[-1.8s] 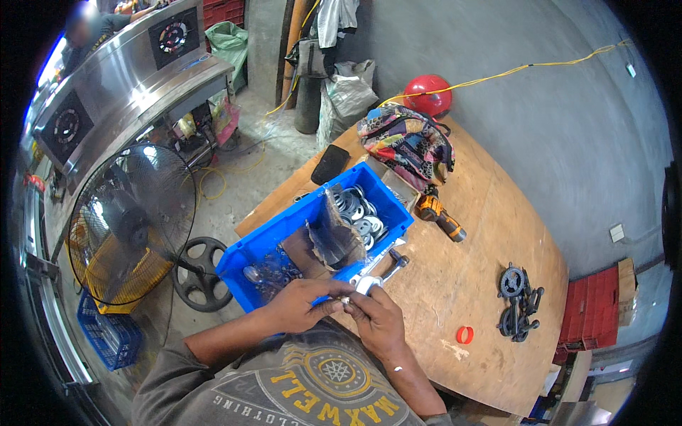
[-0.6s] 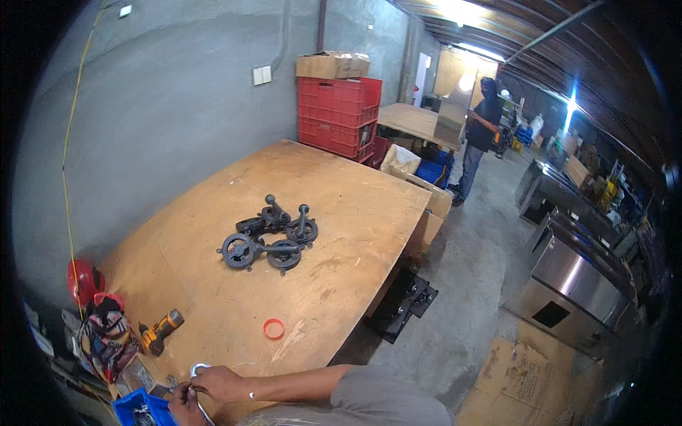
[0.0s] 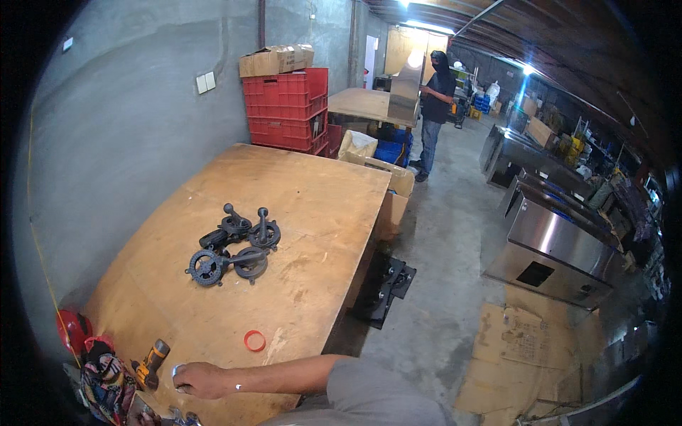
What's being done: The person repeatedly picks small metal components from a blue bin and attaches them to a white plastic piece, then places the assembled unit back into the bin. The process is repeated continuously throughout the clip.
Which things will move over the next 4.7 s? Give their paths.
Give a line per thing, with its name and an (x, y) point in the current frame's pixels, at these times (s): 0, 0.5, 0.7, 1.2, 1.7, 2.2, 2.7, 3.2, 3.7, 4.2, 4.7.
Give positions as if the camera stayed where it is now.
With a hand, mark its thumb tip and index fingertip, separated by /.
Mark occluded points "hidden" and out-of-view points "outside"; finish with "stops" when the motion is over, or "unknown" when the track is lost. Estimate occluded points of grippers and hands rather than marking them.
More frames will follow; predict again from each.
white thread seal tape roll: (178, 372) (243, 400) (233, 392) (226, 408) (233, 402) (234, 397) (213, 407) (205, 425) (217, 417) outside outside
left hand: (145, 411)/(140, 407) outside outside outside outside outside outside outside outside outside outside
right hand: (185, 391)/(187, 387) (248, 407)/(248, 405) (237, 399)/(240, 398) (232, 414)/(233, 413) (239, 407)/(239, 406) (239, 401)/(241, 401) (221, 414)/(224, 411) outside (227, 425)/(227, 423) outside outside

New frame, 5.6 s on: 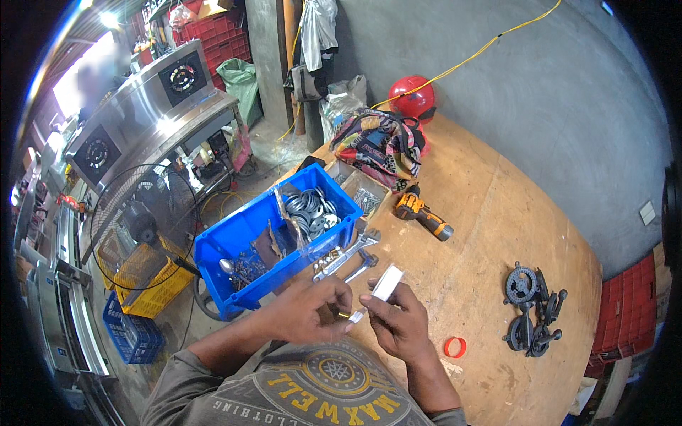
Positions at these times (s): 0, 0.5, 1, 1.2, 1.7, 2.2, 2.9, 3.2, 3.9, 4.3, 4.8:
white thread seal tape roll: (387, 283) (389, 284) (352, 296) (348, 308) (370, 304) (354, 281) (372, 293) (353, 284) (371, 294) (348, 296) (358, 307)
small brass threaded fitting: (347, 316) (355, 323) (335, 279) (337, 273) (351, 295) (353, 305) (352, 298) (352, 313) (350, 311) (342, 303) (342, 297)
left hand: (351, 328)/(347, 301) (352, 333)/(354, 321) (332, 284)/(328, 273) (336, 273)/(329, 264) (348, 297)/(349, 292) (347, 313)/(347, 301) (341, 308)/(344, 303) (343, 319)/(342, 312) (344, 319)/(344, 312) (340, 311)/(337, 302) (340, 301)/(339, 297)
right hand: (372, 313)/(359, 299) (368, 312)/(359, 300) (348, 315)/(352, 282) (343, 325)/(352, 287) (372, 319)/(376, 274) (361, 287)/(358, 258) (374, 306)/(390, 255) (358, 287)/(364, 254) (367, 312)/(393, 257) (360, 299)/(359, 269) (366, 311)/(372, 274)

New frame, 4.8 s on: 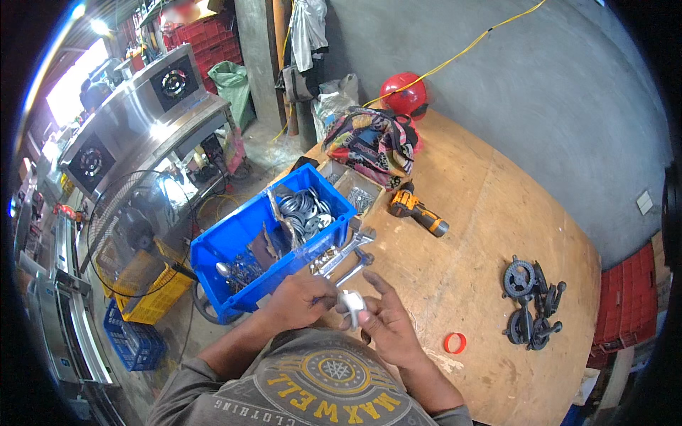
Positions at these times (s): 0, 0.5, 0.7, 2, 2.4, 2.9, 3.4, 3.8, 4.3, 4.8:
white thread seal tape roll: (354, 307) (346, 291) (349, 285) (372, 296) (356, 297) (365, 321) (361, 294) (323, 275) (313, 235) (310, 227)
small brass threaded fitting: (338, 297) (341, 303) (341, 293) (362, 282) hidden hidden hidden hidden hidden hidden
small brass threaded fitting: hidden hidden hidden hidden hidden hidden hidden (260, 262) (292, 246) (282, 244)
left hand: (336, 301)/(335, 297) (333, 308)/(333, 301) (333, 299)/(333, 289) (359, 294)/(359, 290) (345, 261)/(344, 259) (236, 273)/(237, 265) (242, 290)/(242, 289) (256, 254)/(266, 256) (285, 243)/(299, 244) (273, 245)/(288, 243)
right hand: (361, 311)/(367, 273) (349, 298)/(341, 276) (343, 303)/(340, 290) (369, 299)/(369, 298) (355, 296)/(353, 294) (364, 320)/(361, 319) (360, 294)/(359, 293) (321, 287)/(318, 285) (295, 259)/(298, 246) (295, 257)/(295, 245)

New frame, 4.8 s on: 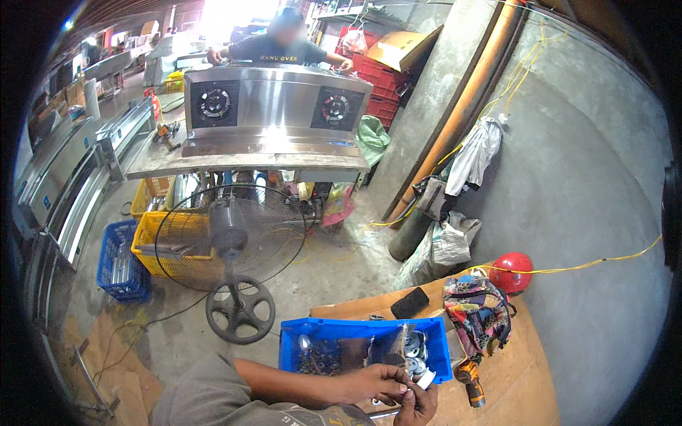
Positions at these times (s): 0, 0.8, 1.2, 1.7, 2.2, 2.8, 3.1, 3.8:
white thread seal tape roll: (426, 379) (424, 389) (427, 390) (404, 394) (389, 394) (420, 398) (405, 390) (421, 391)
small brass threaded fitting: (408, 388) (405, 398) (405, 404) (401, 397) (400, 370) (398, 397) (398, 405) (395, 402)
left hand: (404, 387)/(409, 387) (404, 394)/(406, 395) (405, 402)/(408, 395) (397, 398)/(396, 390) (395, 373)/(390, 368) (388, 402)/(389, 397) (391, 409)/(390, 400) (386, 406)/(390, 399)
right hand: (399, 394)/(403, 383) (395, 408)/(407, 392) (396, 412)/(410, 392) (384, 406)/(408, 381) (377, 407)/(402, 385) (419, 408)/(432, 381) (421, 396)/(414, 373) (427, 399)/(450, 369)

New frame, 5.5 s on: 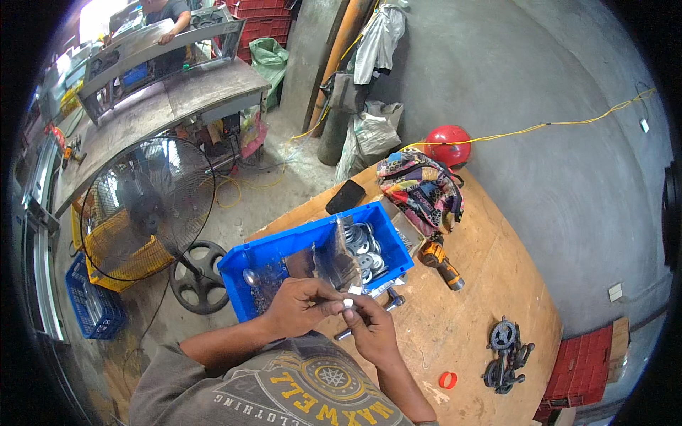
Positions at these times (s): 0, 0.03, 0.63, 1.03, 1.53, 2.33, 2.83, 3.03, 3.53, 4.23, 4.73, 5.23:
white thread seal tape roll: (355, 291) (355, 291) (357, 291) (358, 290) (367, 325) (391, 341) (377, 342) (375, 345) (375, 350) (392, 360) (389, 364) (394, 357)
small brass threaded fitting: (347, 302) (348, 302) (344, 295) (345, 301) (354, 319) (389, 341) (373, 342) (368, 344) (362, 344) (325, 309) (335, 311) hidden
left hand: (342, 307)/(339, 299) (342, 307)/(339, 299) (337, 306)/(347, 283) (341, 310)/(347, 297) (357, 326)/(351, 315) (390, 351)/(383, 342) (376, 349)/(375, 338) (370, 350)/(369, 340) (362, 349)/(360, 343) (333, 314)/(326, 309) (342, 316)/(339, 309) (343, 327)/(345, 304)
right hand: (346, 311)/(342, 297) (345, 310)/(342, 296) (350, 303)/(351, 298) (349, 305)/(346, 297) (359, 330)/(357, 326) (389, 344)/(382, 344) (377, 348)/(375, 344) (374, 349)/(371, 342) (380, 356)/(377, 352) (392, 361)/(389, 357) (389, 364)/(386, 360) (390, 354)/(383, 351)

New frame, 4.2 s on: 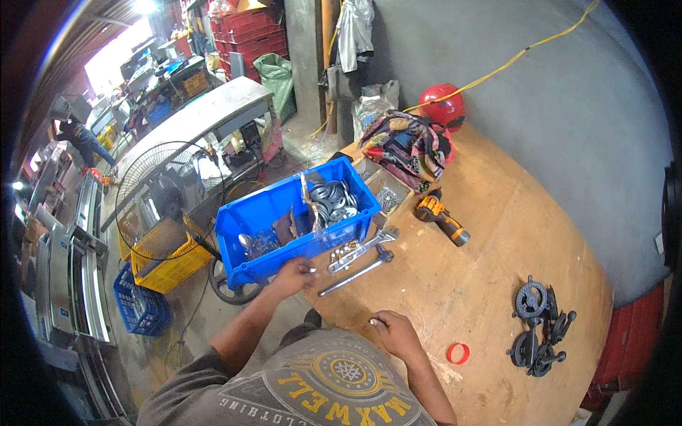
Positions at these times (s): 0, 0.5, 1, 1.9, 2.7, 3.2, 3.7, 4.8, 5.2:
white thread seal tape roll: (375, 322) (382, 331) (388, 324) hidden hidden hidden hidden (386, 296) (389, 297)
left hand: (319, 275)/(314, 271) (329, 278)/(327, 272) (337, 292)/(338, 269) (323, 330)/(324, 327) (313, 320)/(316, 317) (303, 315)/(304, 313) (297, 308)/(297, 306) (329, 330)/(327, 328) (266, 301)/(272, 300)
right hand: (373, 323)/(373, 319) (380, 331)/(379, 328) (381, 319)/(378, 318) (366, 302)/(367, 304) (372, 300)/(376, 292) (367, 296)/(369, 289) (364, 292)/(366, 286) (375, 304)/(376, 299) (380, 305)/(379, 300)

